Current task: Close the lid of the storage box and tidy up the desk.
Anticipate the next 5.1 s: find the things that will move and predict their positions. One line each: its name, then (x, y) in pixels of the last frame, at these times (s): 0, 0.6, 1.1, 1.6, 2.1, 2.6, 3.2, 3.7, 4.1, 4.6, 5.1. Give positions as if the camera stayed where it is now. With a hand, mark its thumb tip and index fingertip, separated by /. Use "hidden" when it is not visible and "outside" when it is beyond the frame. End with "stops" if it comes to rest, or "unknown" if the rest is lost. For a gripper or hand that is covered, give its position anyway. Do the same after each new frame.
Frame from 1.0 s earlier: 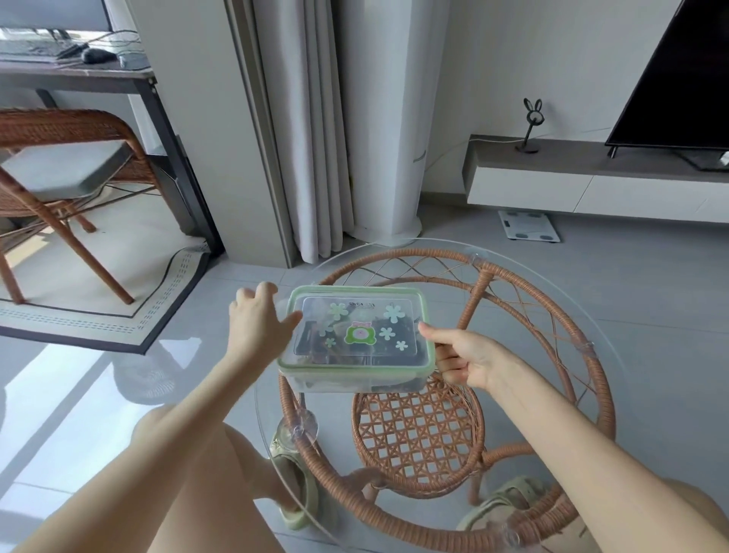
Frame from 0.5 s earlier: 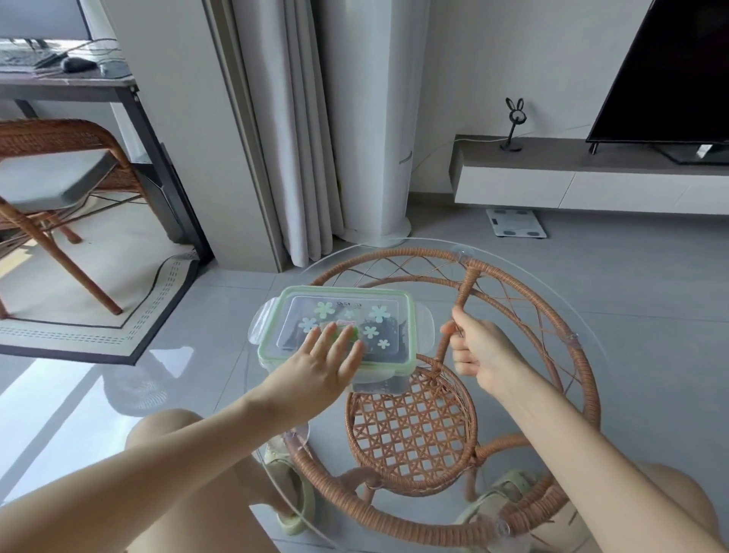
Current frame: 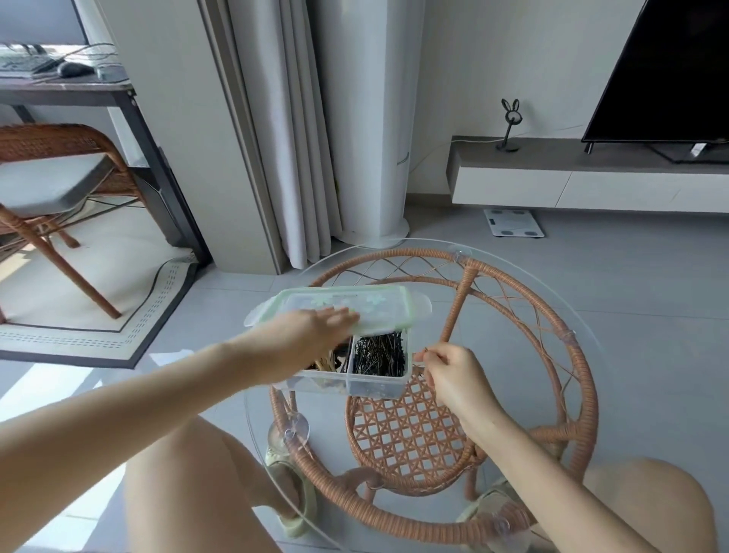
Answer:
clear plastic storage box: (342, 357) (342, 357) (338, 353) (338, 354) (340, 356) (375, 350) (378, 352) (373, 348) (314, 358) (227, 352) (160, 348)
green-rimmed lid with flower print: (338, 310) (336, 331) (338, 333) (337, 334) (339, 338) (376, 343) (377, 340) (372, 337) (313, 345) (225, 341) (155, 332)
left hand: (330, 329)/(359, 302) (323, 396)/(340, 362) (277, 317)/(265, 304) (277, 319)/(250, 316) (276, 318)/(275, 354) (354, 278)/(330, 299) (341, 326)/(320, 367) (333, 315)/(335, 354) (292, 372)/(302, 380) (184, 383)/(206, 372) (114, 374)/(118, 378)
right hand: (428, 352)/(412, 365) (421, 324)/(427, 325) (405, 339)/(422, 314) (396, 333)/(409, 316) (396, 349)/(411, 360) (378, 391)/(396, 433) (415, 318)/(438, 349) (406, 325)/(431, 360) (336, 354)/(357, 364) (251, 330)/(249, 343) (200, 319)/(218, 344)

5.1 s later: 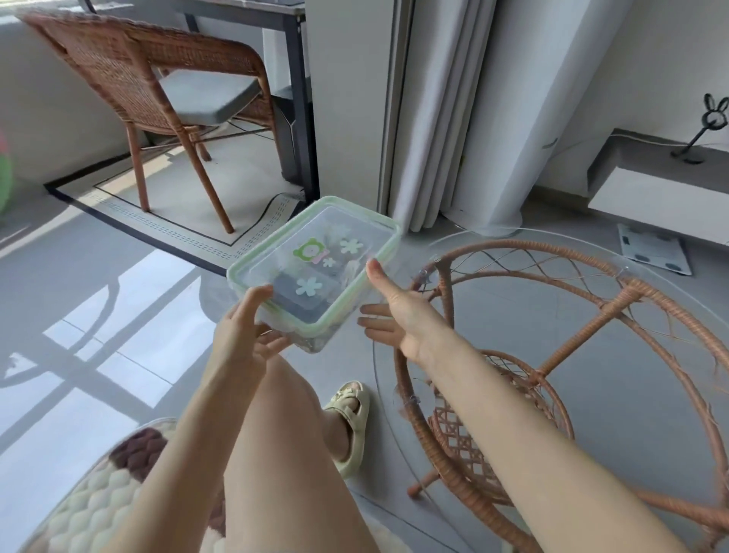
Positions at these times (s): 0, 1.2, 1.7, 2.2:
clear plastic storage box: (316, 278) hidden (511, 409) (508, 416)
green-rimmed lid with flower print: (316, 261) hidden (515, 406) (511, 413)

